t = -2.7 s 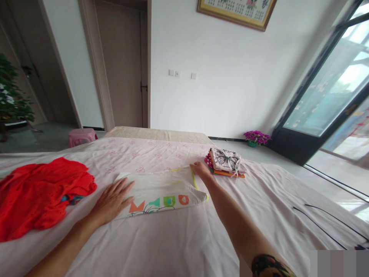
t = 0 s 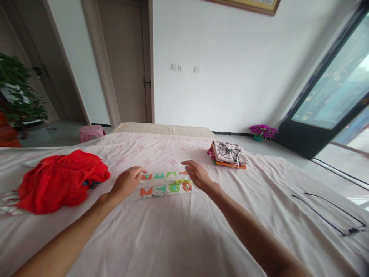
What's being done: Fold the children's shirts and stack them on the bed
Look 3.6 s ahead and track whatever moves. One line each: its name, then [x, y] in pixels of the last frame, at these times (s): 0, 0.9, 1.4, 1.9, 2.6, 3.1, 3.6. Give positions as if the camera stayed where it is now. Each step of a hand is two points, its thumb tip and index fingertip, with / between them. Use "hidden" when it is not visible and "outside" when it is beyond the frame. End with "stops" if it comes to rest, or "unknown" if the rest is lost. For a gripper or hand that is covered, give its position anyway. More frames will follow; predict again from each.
white child's shirt with colorful print: [163, 184] [159, 185] [159, 185] [164, 183] [181, 183] [163, 182] [172, 182]
left hand: [139, 176]/[146, 173] [126, 183]/[120, 174] [127, 183]/[116, 184] [144, 172]/[141, 172] [183, 174]/[178, 172] unknown
right hand: [186, 170]/[181, 166] [191, 184]/[191, 172] [192, 184]/[192, 173] [193, 184]/[193, 174] [206, 178]/[202, 171] stops

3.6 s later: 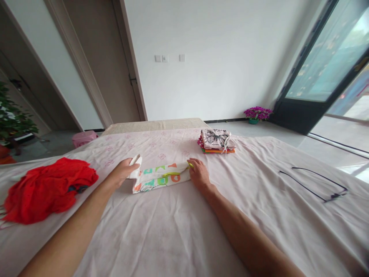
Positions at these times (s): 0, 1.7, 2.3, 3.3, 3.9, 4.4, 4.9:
white child's shirt with colorful print: [157, 175] [140, 176] [152, 177] [157, 180] [156, 176] [149, 178] [146, 181]
left hand: [142, 165]/[140, 164] [126, 160]/[124, 155] [173, 171]/[173, 165] [149, 176]/[146, 169] [158, 174]/[158, 166] [147, 186]/[155, 182] [118, 180]/[124, 178]
right hand: [193, 169]/[187, 162] [204, 165]/[200, 157] [203, 165]/[198, 158] [182, 170]/[181, 162] [172, 169]/[174, 159] [159, 165]/[161, 167] [154, 179]/[158, 178]

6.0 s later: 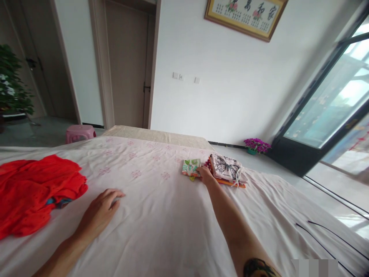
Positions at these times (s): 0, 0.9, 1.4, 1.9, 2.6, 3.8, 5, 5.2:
red child's T-shirt: [36, 191] [36, 191] [36, 191] [17, 189] [17, 189] [127, 231] [149, 216] [150, 228]
left hand: [117, 201]/[123, 197] [116, 201]/[124, 197] [110, 199]/[118, 193] [43, 200]/[34, 193] [8, 209]/[6, 203] [130, 220]/[140, 215] [123, 225]/[131, 203] [127, 226]/[139, 202]
right hand: [195, 166]/[197, 164] [187, 172]/[188, 165] [174, 201]/[177, 188] [168, 220]/[171, 201] [171, 218]/[172, 203] [177, 212]/[172, 207] [175, 203]/[167, 191] [144, 227]/[136, 206]

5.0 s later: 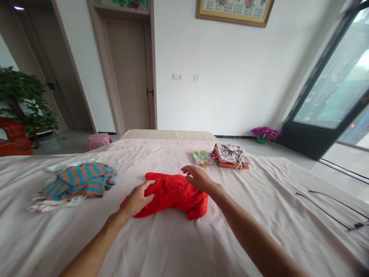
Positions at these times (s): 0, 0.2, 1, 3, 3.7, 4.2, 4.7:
red child's T-shirt: [170, 193] [173, 199] [191, 173] [163, 201] [164, 201] [158, 191] [160, 191]
left hand: [155, 194]/[157, 181] [159, 191]/[163, 178] [182, 176]/[182, 174] [133, 164]/[130, 164] unknown
right hand: [189, 179]/[182, 172] [170, 193]/[162, 180] unknown

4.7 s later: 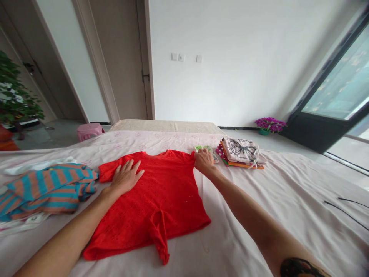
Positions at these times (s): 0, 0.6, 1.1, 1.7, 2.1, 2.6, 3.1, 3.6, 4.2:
left hand: [141, 171]/[138, 162] [138, 189]/[138, 174] [147, 214]/[147, 193] [146, 248]/[160, 236] [141, 217]/[143, 215] [137, 221]/[137, 197] [130, 212]/[128, 194] [131, 210]/[128, 194] [131, 211]/[130, 196]
right hand: [197, 159]/[195, 159] [177, 180]/[179, 167] [164, 203]/[166, 184] [180, 196]/[179, 185] [175, 214]/[170, 212] [156, 234]/[155, 234] [160, 226]/[158, 223] [148, 241]/[144, 230] [145, 232]/[151, 237]

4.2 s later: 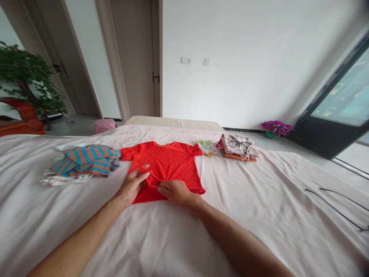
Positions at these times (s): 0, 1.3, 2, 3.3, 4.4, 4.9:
left hand: [150, 174]/[149, 166] [156, 190]/[156, 183] [151, 179]/[142, 187] [142, 191]/[155, 187] [164, 214]/[172, 192] [135, 182]/[136, 173]
right hand: [159, 188]/[163, 193] [163, 182]/[159, 184] [155, 200]/[149, 193] [174, 191]/[166, 183] [182, 191]/[174, 195] [199, 172]/[201, 166]

